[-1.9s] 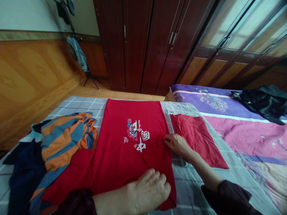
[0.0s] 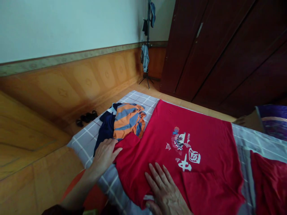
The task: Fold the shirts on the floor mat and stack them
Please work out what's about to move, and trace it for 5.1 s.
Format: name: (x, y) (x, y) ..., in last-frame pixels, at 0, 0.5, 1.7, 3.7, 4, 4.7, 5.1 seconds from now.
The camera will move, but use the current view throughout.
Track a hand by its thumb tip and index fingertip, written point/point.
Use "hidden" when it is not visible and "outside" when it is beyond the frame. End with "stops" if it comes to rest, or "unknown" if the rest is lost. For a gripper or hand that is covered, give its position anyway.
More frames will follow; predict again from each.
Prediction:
red printed T-shirt: (179, 152) (183, 155) (183, 157) (188, 129) (185, 130) (183, 142) (180, 140)
left hand: (119, 147)/(118, 145) (129, 141)/(126, 145) (142, 209)/(143, 202) (177, 103)/(173, 105) (169, 111)/(163, 111) (149, 131)/(147, 128) (176, 128)/(179, 124)

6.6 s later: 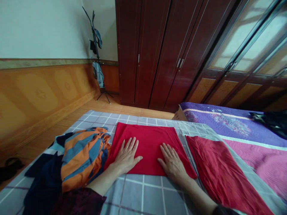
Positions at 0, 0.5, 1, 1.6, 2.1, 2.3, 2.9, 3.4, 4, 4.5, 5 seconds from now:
red printed T-shirt: (148, 148) (150, 148) (142, 146) (129, 143) (130, 146) stops
left hand: (140, 156)/(137, 142) (128, 158)/(124, 144) (118, 147)/(120, 140) (112, 144)/(113, 140) (106, 149)/(113, 139) (110, 153)/(117, 152) (132, 164)/(128, 148) (131, 164)/(128, 148) (129, 165)/(128, 149) (128, 163)/(128, 148) (128, 162)/(126, 148)
right hand: (159, 161)/(160, 148) (177, 152)/(181, 153) unknown

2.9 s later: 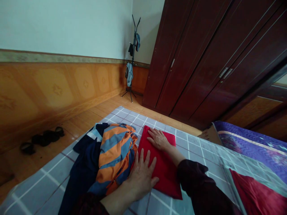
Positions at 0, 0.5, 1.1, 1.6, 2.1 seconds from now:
left hand: (160, 180)/(156, 159) (159, 179)/(156, 159) (155, 178)/(156, 159) (154, 176)/(156, 159) (155, 175)/(153, 158)
right hand: (147, 140)/(147, 132) (143, 138)/(146, 127) (162, 143)/(164, 135) (177, 198)/(175, 174) (183, 200)/(176, 177)

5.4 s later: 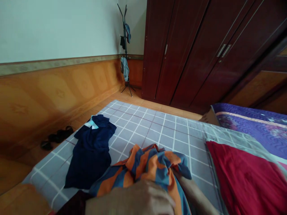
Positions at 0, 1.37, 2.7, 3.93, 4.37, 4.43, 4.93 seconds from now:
orange and blue striped T-shirt: hidden (153, 172) (147, 182) (196, 53) (162, 144) (160, 150) (154, 151)

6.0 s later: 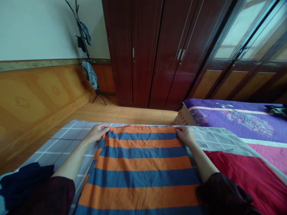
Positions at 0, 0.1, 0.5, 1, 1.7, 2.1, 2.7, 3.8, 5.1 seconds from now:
orange and blue striped T-shirt: (141, 178) (140, 178) (138, 176) (140, 171) (141, 171) (139, 179) (139, 179) (139, 179) (137, 200)
left hand: (109, 127)/(107, 129) (105, 125)/(103, 127) (104, 126)/(104, 127) (105, 125)/(104, 125) (102, 128)/(102, 128) (127, 141)/(129, 132) (128, 153)/(127, 138) outside/(73, 214) unknown
right hand: (176, 128)/(175, 128) (176, 128)/(175, 128) (171, 128)/(172, 130) (175, 124)/(176, 125) (175, 124)/(175, 125) (149, 141)/(150, 130) (156, 155)/(157, 142) (152, 161)/(153, 147) outside

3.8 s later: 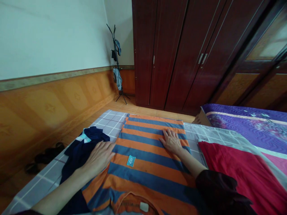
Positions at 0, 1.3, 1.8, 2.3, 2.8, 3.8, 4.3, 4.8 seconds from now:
orange and blue striped T-shirt: (147, 156) (147, 162) (147, 163) (145, 160) (145, 160) (149, 157) stops
left hand: (114, 154)/(117, 148) outside outside outside outside (89, 168)/(86, 170) (123, 165)/(126, 158) (102, 206)/(103, 208)
right hand: (159, 139)/(161, 132) outside/(220, 204) (232, 203)/(222, 197) (185, 168)/(176, 160) (185, 166)/(181, 161) outside/(111, 192) (127, 210)/(116, 198) (130, 184)/(127, 170)

